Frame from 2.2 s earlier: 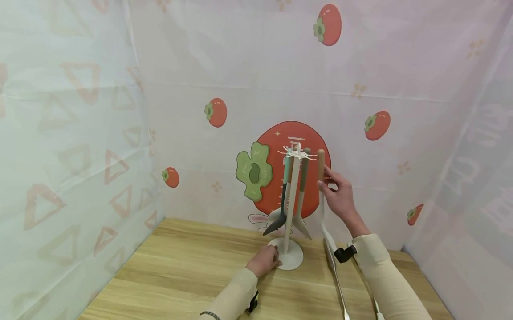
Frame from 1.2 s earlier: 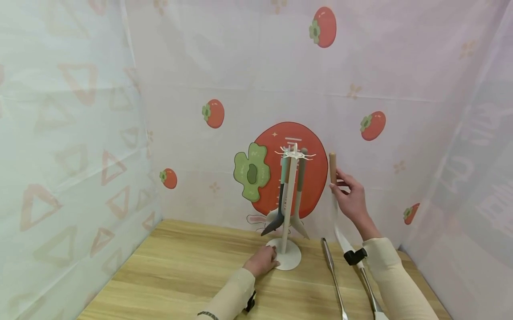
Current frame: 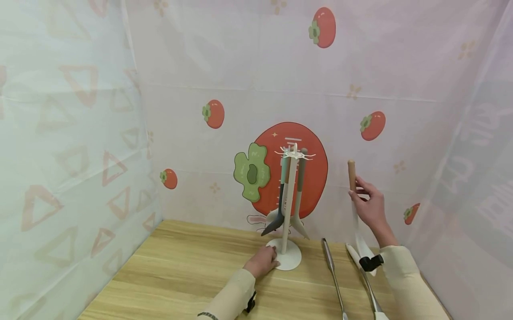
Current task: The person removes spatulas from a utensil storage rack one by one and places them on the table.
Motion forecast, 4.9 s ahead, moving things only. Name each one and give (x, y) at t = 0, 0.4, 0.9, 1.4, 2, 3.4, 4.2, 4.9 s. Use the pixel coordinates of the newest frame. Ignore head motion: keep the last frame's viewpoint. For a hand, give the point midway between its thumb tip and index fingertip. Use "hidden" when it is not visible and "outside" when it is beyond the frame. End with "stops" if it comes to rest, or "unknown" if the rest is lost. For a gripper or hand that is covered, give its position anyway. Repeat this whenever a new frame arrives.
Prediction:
white spatula with wooden handle: (356, 219) (363, 222) (370, 227) (377, 234) (387, 242) (405, 266) (404, 272) (404, 277)
right hand: (351, 184) (356, 186) (363, 190) (370, 194) (379, 201) (394, 227) (392, 238) (392, 247)

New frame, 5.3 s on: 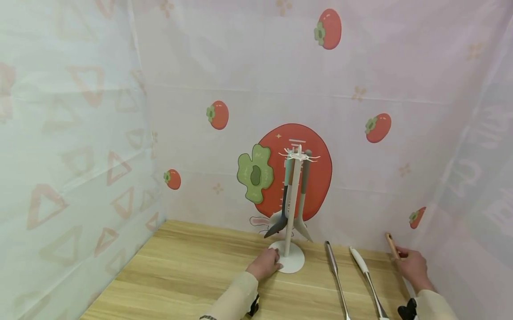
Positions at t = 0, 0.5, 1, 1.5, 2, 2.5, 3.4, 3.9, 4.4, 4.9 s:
left hand: (275, 269) (275, 269) (275, 268) (275, 269) (275, 268) (271, 265) (256, 224) (269, 191) (283, 171) (286, 166)
right hand: (394, 254) (394, 263) (394, 267) (394, 271) unknown

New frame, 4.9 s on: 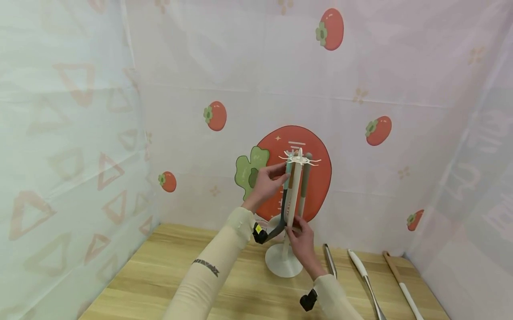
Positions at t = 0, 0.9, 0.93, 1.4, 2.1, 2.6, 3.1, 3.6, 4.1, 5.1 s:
dark spatula with mint handle: (284, 204) (284, 204) (284, 204) (282, 205) (278, 206) (274, 208) (267, 206) (257, 210) (247, 216) (229, 239)
left hand: (286, 169) (286, 170) (286, 170) (285, 170) (284, 171) (279, 170) (271, 168) (259, 169) (250, 172) (236, 195)
right hand: (284, 223) (279, 258) (279, 259) (279, 264) stops

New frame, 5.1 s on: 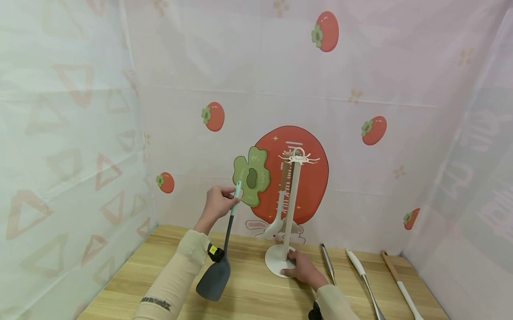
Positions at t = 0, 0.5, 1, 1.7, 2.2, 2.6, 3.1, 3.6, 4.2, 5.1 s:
dark spatula with mint handle: (227, 240) (223, 251) (221, 261) (222, 268) (223, 271) (222, 272) (222, 274) (223, 274) (223, 275) (226, 289)
left hand: (234, 194) (231, 207) (228, 220) (228, 233) (228, 237) (228, 241) (229, 246) (229, 250) (229, 250) (241, 215)

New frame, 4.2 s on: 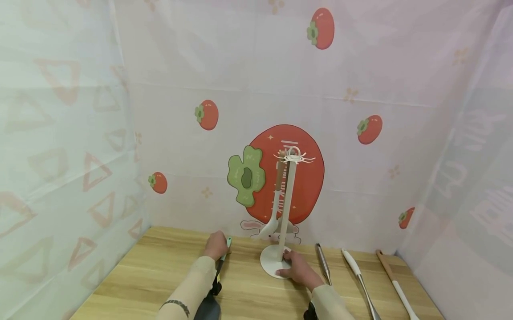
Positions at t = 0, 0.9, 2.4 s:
dark spatula with mint handle: (216, 279) (218, 295) (218, 295)
left hand: (224, 251) (236, 216) (278, 182)

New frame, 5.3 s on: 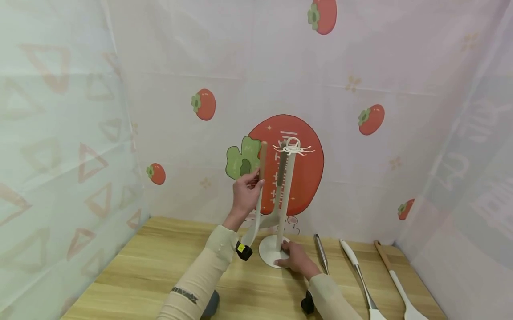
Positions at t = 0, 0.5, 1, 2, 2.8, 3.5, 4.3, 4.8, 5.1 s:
white spoon spatula with wooden handle: (260, 199) (253, 201) (244, 205) (219, 220) (198, 237) (191, 244) (185, 254) (181, 260) (179, 263)
left hand: (258, 174) (252, 174) (245, 177) (222, 189) (204, 204) (197, 209) (192, 221) (189, 227) (191, 231)

